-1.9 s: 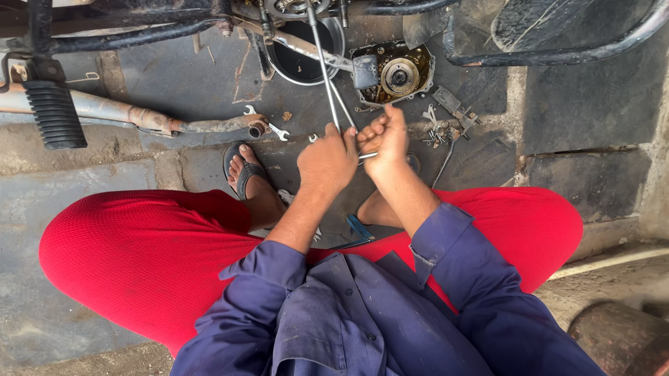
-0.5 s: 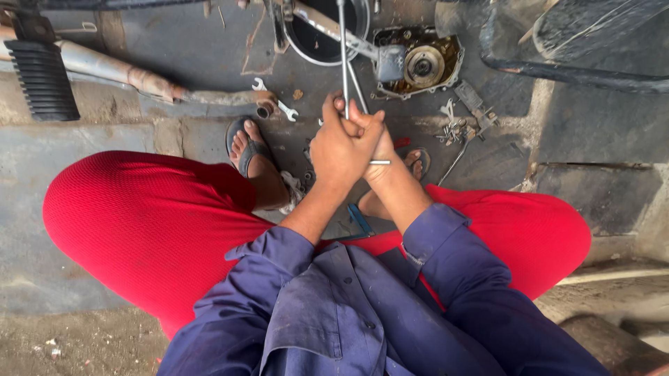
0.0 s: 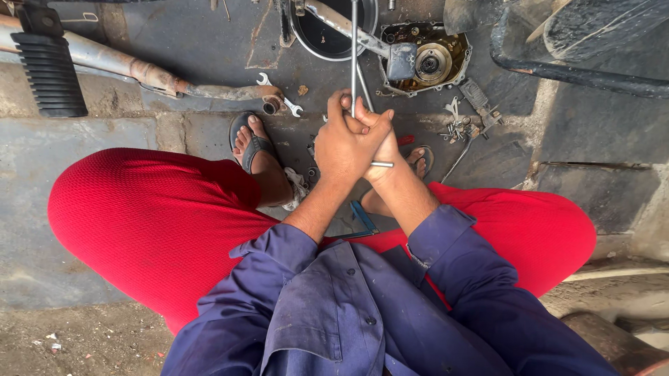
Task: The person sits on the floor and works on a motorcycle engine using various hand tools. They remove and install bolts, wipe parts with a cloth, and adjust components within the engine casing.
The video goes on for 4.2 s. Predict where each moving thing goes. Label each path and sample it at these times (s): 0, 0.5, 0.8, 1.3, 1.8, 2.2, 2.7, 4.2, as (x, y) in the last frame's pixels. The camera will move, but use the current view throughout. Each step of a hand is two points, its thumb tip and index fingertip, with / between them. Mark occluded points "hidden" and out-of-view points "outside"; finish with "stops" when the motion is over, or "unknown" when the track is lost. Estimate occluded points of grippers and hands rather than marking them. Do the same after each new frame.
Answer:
long steel T-handle socket wrench: (353, 78) (359, 72) (348, 77) (324, 67) (330, 79) (324, 88) (326, 73) (339, 88)
left hand: (393, 117)/(348, 94) (354, 109)/(363, 112) (367, 158)/(368, 142) (314, 134)/(316, 153) (304, 155)/(303, 146) (313, 123)/(303, 109) (338, 88)/(314, 86) (345, 40)/(343, 40)
right hand: (363, 99)/(347, 108) (360, 98)/(347, 97) (344, 94)/(335, 94) (314, 99)/(315, 110) (324, 148)/(320, 149) (319, 147)/(318, 153) (315, 121)/(314, 125) (336, 112)/(330, 121)

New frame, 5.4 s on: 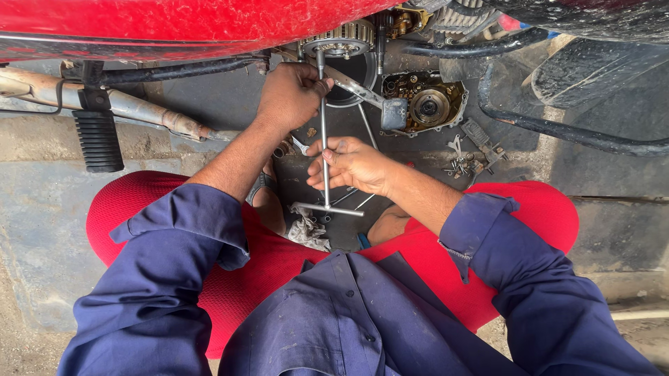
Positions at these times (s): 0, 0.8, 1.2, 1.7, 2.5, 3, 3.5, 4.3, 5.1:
long steel T-handle socket wrench: (324, 131) (322, 127) (322, 128) (321, 127) (319, 128) (324, 128) (341, 128) stops
left hand: (331, 82)/(322, 89) (326, 72)/(327, 83) (321, 67)/(331, 77) (316, 90)/(333, 105) (313, 79)/(329, 97) (323, 82)/(336, 88) (343, 75)/(353, 77) (340, 86)/(355, 108) (334, 79)/(346, 107)
right hand: (322, 151)/(308, 153) (318, 189)/(323, 192) (311, 189)/(323, 215) (306, 186)/(320, 207) (321, 193)/(312, 195) (316, 192)/(318, 192) (338, 195)/(335, 198) (331, 199)/(342, 201) (338, 202)/(346, 195)

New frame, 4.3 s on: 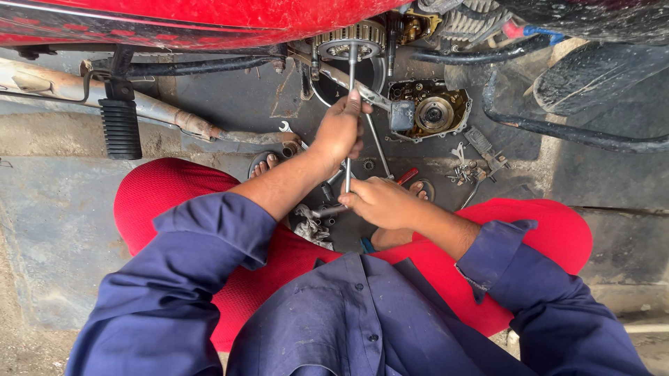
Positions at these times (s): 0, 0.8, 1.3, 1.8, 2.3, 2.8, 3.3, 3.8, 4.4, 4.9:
long steel T-handle socket wrench: (350, 123) (349, 127) (350, 128) (350, 128) (346, 129) (348, 129) (350, 128) (350, 127) (346, 129) (342, 138)
left hand: (354, 89)/(367, 110) (348, 82)/(358, 109) (344, 78)/(357, 103) (345, 73)/(362, 96) (341, 69)/(361, 87) (337, 58)/(358, 77) (350, 96)/(363, 116) (347, 89)/(362, 109) (341, 78)/(359, 96) (338, 83)/(353, 87)
right hand: (341, 197)/(351, 200) (347, 201)/(354, 196) (341, 192)/(336, 219) (339, 206)/(341, 215) (338, 198)/(328, 206) (336, 201)/(318, 204) (339, 198)/(352, 212) (342, 200)/(360, 206) (339, 203)/(344, 210) (334, 213)/(330, 222)

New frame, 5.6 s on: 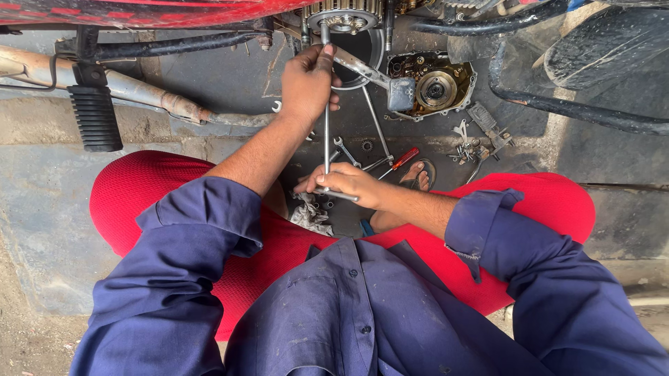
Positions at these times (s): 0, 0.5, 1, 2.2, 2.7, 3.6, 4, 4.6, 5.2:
left hand: (329, 48)/(335, 50) (336, 66)/(346, 84) (332, 60)/(341, 80) (331, 49)/(343, 74) (332, 44)/(348, 66) (327, 38)/(347, 62) (329, 48)/(347, 74) (323, 44)/(344, 70) (321, 40)/(344, 64)
right hand: (320, 178)/(311, 192) (320, 175)/(354, 186) (318, 170)/(325, 190) (314, 178)/(324, 180) (315, 169)/(301, 183) (317, 170)/(341, 183) (320, 180)/(310, 184) (322, 176)/(328, 176) (316, 181)/(317, 184)

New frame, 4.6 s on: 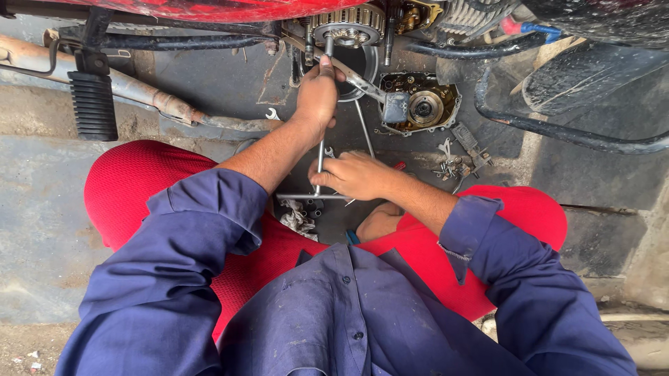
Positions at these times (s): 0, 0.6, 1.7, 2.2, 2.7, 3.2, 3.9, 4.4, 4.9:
long steel T-handle socket wrench: (323, 117) (325, 121) (323, 121) (328, 119) (325, 118) (319, 119) (318, 119) (333, 132) (348, 118)
left hand: (323, 56)/(341, 82) (322, 53)/(341, 77) (326, 75)/(341, 92) (325, 69)/(341, 90) (323, 61)/(341, 84) (319, 55)/(338, 77) (315, 49)/(335, 71) (330, 60)/(352, 73) (343, 52)/(355, 57)
right hand: (314, 181)/(319, 182) (309, 186)/(308, 189) (312, 184)/(303, 196) (318, 188)/(333, 190) (308, 183)/(300, 189) (306, 186)/(293, 181) (303, 185)/(301, 187) (323, 199)/(321, 205) (346, 192)/(339, 196)

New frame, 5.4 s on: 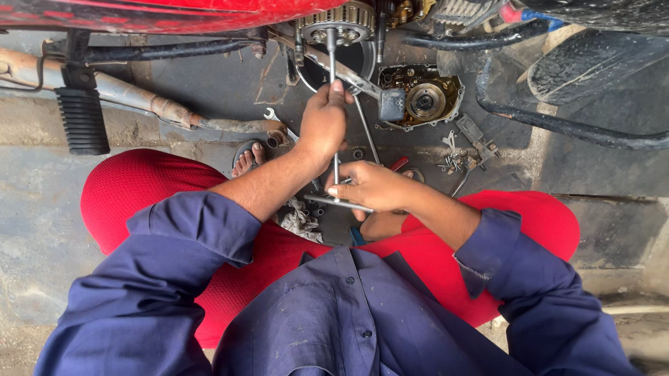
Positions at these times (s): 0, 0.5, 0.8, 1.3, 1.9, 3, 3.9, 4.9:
left hand: (338, 83)/(351, 103) (349, 88)/(361, 93) (349, 81)/(358, 87) (350, 75)/(353, 88) (344, 62)/(354, 69) (333, 38)/(357, 49) (338, 66)/(358, 85) (333, 50)/(355, 74)
right hand: (333, 193)/(336, 195) (334, 196)/(327, 204) (340, 183)/(335, 193) (341, 173)/(327, 186) (336, 191)/(342, 198) (322, 206)/(342, 210) (330, 182)/(325, 199) (326, 181)/(312, 181)

